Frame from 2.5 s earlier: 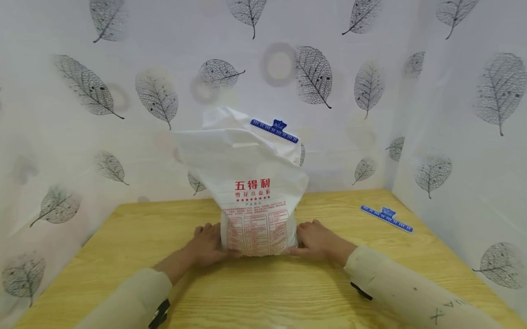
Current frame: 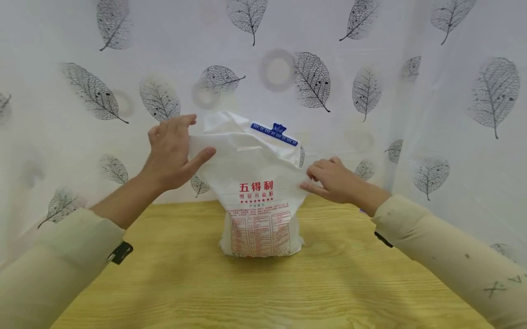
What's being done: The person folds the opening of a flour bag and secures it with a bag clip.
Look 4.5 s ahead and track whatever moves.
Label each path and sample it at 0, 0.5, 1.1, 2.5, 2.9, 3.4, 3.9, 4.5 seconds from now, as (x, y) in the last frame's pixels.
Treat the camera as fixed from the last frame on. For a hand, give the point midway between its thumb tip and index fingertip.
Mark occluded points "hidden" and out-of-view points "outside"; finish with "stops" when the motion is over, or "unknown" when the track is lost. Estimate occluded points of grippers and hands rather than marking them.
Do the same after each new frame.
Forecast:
left hand: (205, 131) (255, 136) (274, 156) (251, 146) (251, 153) stops
right hand: (307, 186) (307, 186) (304, 184) (299, 191) (299, 190) (320, 181) (344, 184) (369, 201)

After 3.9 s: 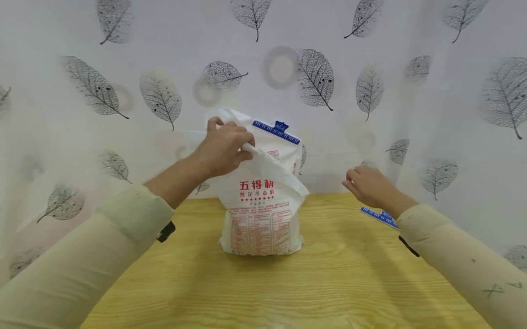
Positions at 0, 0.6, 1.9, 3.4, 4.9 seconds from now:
blue bag clip: (383, 218) (383, 218) (377, 217) (348, 193) (312, 191)
right hand: (346, 184) (371, 202) (383, 221) (351, 192) (322, 188)

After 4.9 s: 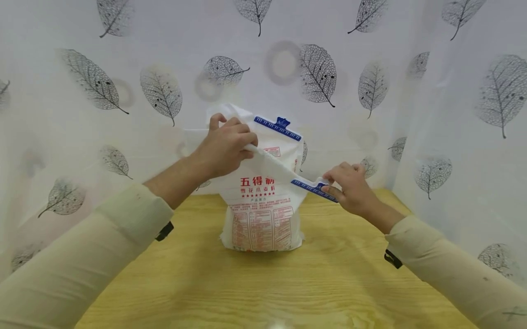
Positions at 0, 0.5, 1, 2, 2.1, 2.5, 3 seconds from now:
blue bag clip: (316, 189) (311, 187) (302, 183) (286, 175) (285, 174) (283, 171) hidden
right hand: (323, 186) (319, 184) (310, 179) (296, 170) (294, 170) (292, 167) unknown

